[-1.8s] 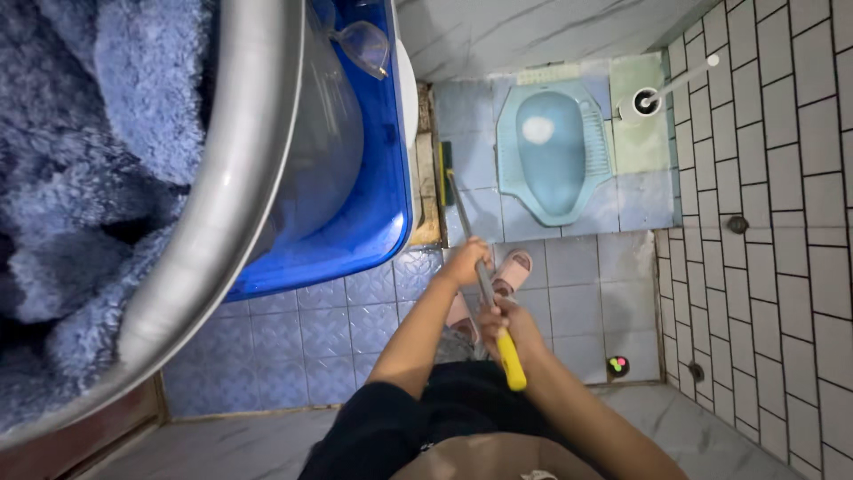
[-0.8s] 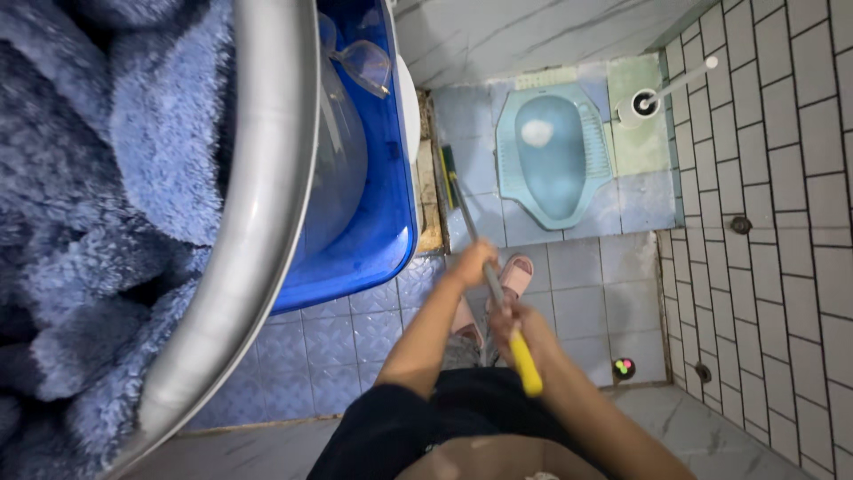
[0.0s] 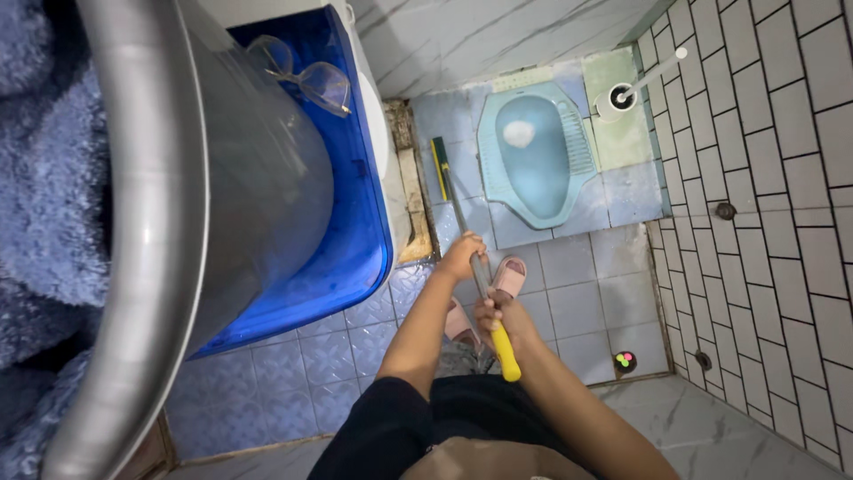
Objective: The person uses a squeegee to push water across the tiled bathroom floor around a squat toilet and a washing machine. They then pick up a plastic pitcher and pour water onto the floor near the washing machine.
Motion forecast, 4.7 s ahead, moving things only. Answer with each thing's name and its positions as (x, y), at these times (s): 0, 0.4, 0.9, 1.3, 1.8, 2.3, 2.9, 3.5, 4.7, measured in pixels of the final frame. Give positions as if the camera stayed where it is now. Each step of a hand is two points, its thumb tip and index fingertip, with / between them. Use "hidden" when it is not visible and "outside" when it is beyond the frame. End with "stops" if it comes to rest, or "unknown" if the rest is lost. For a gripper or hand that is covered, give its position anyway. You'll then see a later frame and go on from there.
long-handled floor squeegee with yellow grip: (476, 261) (481, 266) (488, 280) (497, 274) (496, 275) (497, 269) (491, 268) (487, 264) (491, 251)
left hand: (484, 258)/(476, 257) (489, 260)/(480, 261) (494, 274)/(485, 275) (503, 269)/(494, 267) (501, 271)/(497, 270) (508, 253)/(499, 257) (499, 263)/(490, 262) (497, 257)/(486, 257) (501, 241)/(491, 242)
right hand: (489, 290)/(490, 298) (494, 292)/(493, 304) (503, 306)/(502, 315) (513, 300)/(518, 314) (509, 302)/(513, 314) (508, 297)/(509, 308) (499, 294)/(501, 308) (492, 286)/(493, 300) (498, 274)/(489, 273)

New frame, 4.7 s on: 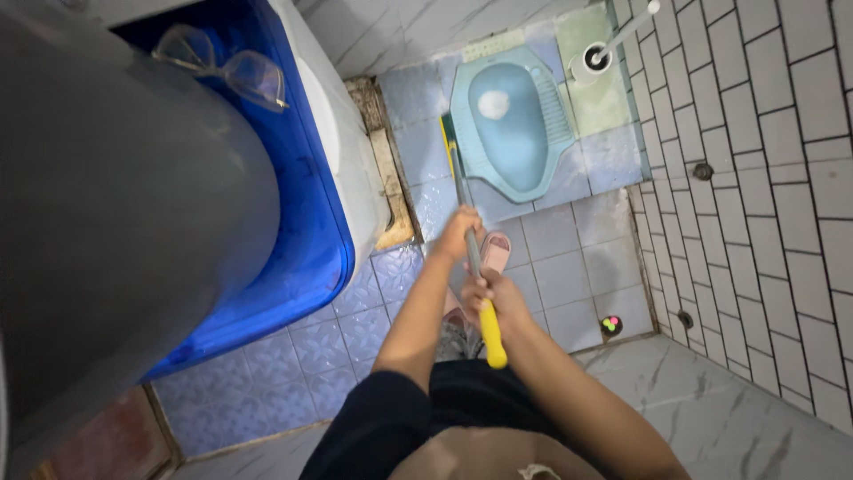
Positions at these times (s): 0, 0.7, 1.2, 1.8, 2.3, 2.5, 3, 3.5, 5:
long-handled floor squeegee with yellow grip: (471, 243) (480, 255) (476, 252) (474, 236) (469, 229) (483, 240) (501, 236) (510, 240) (493, 246)
left hand: (481, 230)/(472, 232) (490, 246)/(482, 246) (486, 239)/(477, 238) (484, 250)/(481, 237) (500, 237)/(483, 241) (512, 246)/(495, 249) (525, 237)/(515, 244) (523, 244)/(523, 245) (516, 231)/(501, 247)
right hand: (477, 267)/(468, 267) (490, 282)/(490, 298) (481, 271)/(483, 285) (489, 258)/(491, 269) (490, 269)/(489, 279) (502, 282)/(505, 293) (527, 272)/(530, 282) (539, 275)/(546, 286) (525, 277)/(531, 289)

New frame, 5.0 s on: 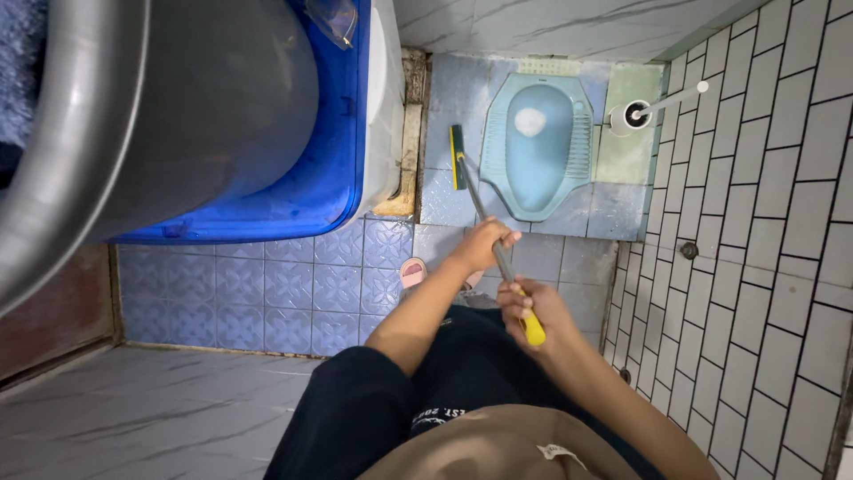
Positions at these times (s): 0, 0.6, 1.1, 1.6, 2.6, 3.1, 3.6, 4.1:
long-handled floor squeegee with yellow grip: (494, 240) (487, 234) (480, 237) (467, 232) (470, 233) (464, 227) (476, 243) (456, 265)
left hand: (518, 236)/(498, 246) (509, 234)/(494, 243) (498, 243)/(489, 245) (486, 234)/(476, 242) (488, 233)/(478, 239) (483, 233)/(475, 239) (494, 248)/(485, 253) (472, 268)/(474, 273)
right hand: (514, 276)/(516, 288) (507, 270)/(510, 281) (501, 274)/(503, 284) (485, 267)/(486, 279) (492, 262)/(495, 271) (486, 273)/(483, 285) (494, 284)/(492, 292) (477, 313)/(475, 326)

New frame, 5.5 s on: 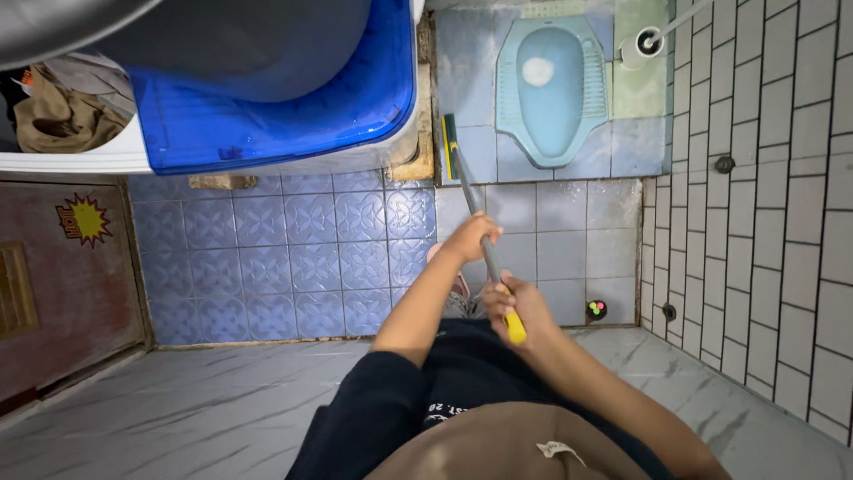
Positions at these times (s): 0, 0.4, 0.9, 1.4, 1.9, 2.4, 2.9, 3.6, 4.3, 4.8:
long-handled floor squeegee with yellow grip: (481, 231) (480, 226) (476, 227) (478, 232) (497, 249) (496, 256) (500, 242) (500, 230) (501, 234) (496, 228)
left hand: (500, 235)/(487, 243) (498, 229)/(486, 236) (492, 227)/(483, 234) (490, 241)/(488, 241) (506, 251)/(505, 251) (504, 255)/(500, 259) (501, 255)/(503, 240) (531, 254)/(512, 249) (524, 249)/(514, 254) (519, 237)/(505, 243)
right hand: (501, 272)/(500, 284) (501, 266)/(501, 276) (499, 264)/(502, 278) (500, 273)/(505, 288) (522, 288)/(529, 300) (525, 294)/(526, 301) (504, 267)/(495, 251) (527, 283)/(529, 254) (518, 281)/(517, 285) (518, 259)/(521, 269)

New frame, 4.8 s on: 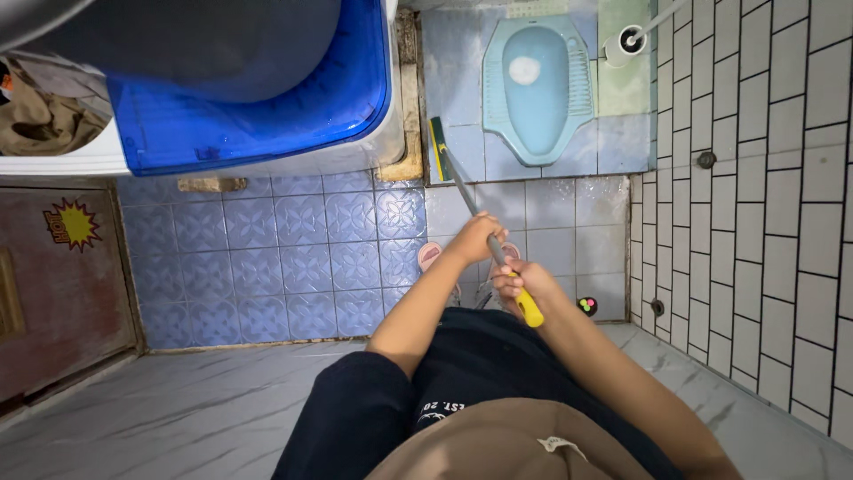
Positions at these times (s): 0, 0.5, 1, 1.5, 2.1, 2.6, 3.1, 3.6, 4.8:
long-handled floor squeegee with yellow grip: (482, 225) (492, 229) (482, 256) (462, 247) (414, 233) (389, 248) (382, 255) (403, 242) (427, 262)
left hand: (507, 234)/(493, 241) (508, 251)/(503, 246) (506, 269)/(492, 264) (489, 287)/(471, 292) (404, 257)/(402, 270) (367, 276)/(349, 283) (367, 308)/(357, 309) (400, 288)/(391, 294) (426, 345)/(419, 343)
right hand: (503, 257)/(507, 267) (512, 270)/(511, 272) (502, 224)/(497, 232) (450, 219)/(453, 226) (417, 198)/(414, 200) (410, 215)/(403, 216) (402, 224)/(397, 226) (407, 205)/(403, 207) (428, 226)/(423, 228)

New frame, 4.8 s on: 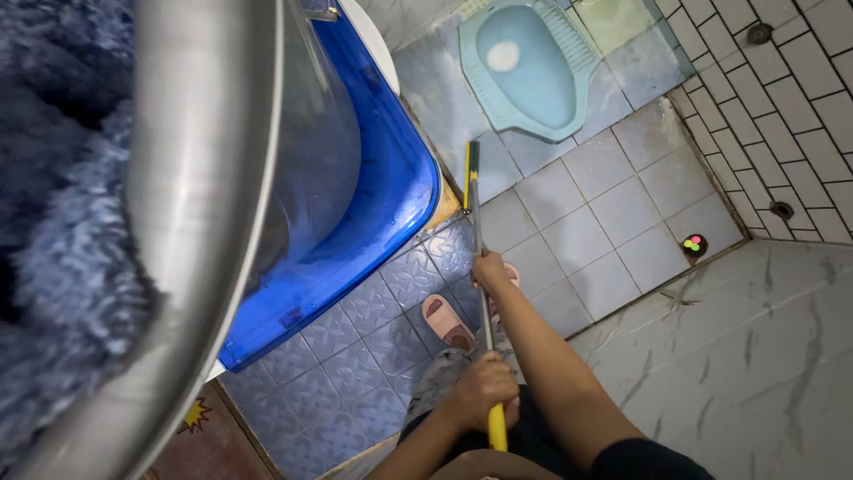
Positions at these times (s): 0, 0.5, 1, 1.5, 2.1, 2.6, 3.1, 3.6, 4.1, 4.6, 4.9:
long-handled floor squeegee with yellow grip: (484, 295) (480, 292) (491, 285) (482, 283) (497, 284) (501, 274) (507, 288) (510, 298) (510, 306) (467, 301) (472, 269)
left hand: (512, 398)/(503, 401) (508, 363)/(487, 369) (526, 317)/(503, 325) (508, 325)/(494, 329) (527, 326)/(510, 327) (532, 318)/(522, 320) (541, 331)/(532, 335) (541, 358)/(532, 356) (537, 365)/(526, 359) (480, 353)/(468, 362) (476, 327)/(466, 337)
right hand: (474, 248)/(470, 251) (468, 245)/(471, 248) (482, 237)/(479, 240) (471, 229)/(466, 233) (481, 229)/(479, 235) (487, 220)/(483, 226) (493, 233)/(487, 238) (498, 242)/(493, 242) (501, 251)/(495, 254) (475, 245)/(471, 246) (480, 220)/(477, 219)

